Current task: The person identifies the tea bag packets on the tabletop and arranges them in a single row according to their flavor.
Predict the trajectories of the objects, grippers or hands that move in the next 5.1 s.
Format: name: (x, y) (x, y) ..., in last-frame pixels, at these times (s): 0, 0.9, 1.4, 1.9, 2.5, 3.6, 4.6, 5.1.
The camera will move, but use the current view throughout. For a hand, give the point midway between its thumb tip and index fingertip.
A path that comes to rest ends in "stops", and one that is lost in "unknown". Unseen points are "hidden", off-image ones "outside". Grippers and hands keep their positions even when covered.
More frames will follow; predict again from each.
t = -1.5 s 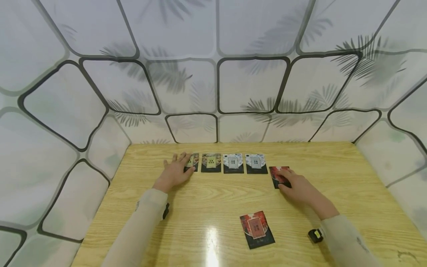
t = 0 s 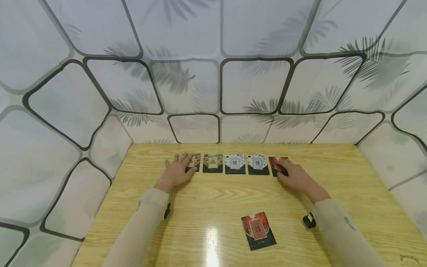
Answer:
red and black tea bag packet: (258, 230) (258, 230) (258, 230) (258, 230) (258, 230) (269, 222) (281, 206) (289, 202)
right hand: (276, 167) (276, 167) (264, 180) (252, 209) (242, 229) (254, 219) (272, 202) (279, 199)

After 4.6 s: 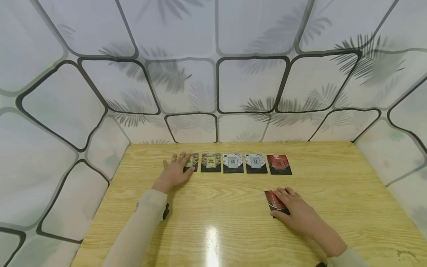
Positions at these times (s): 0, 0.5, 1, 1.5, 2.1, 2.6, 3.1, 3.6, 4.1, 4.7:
red and black tea bag packet: (280, 204) (287, 201) (297, 196) (306, 191) (309, 185) (309, 177) (306, 172) (305, 168) stops
right hand: (270, 200) (277, 198) (287, 194) (297, 189) (301, 182) (301, 175) (299, 169) (298, 164) stops

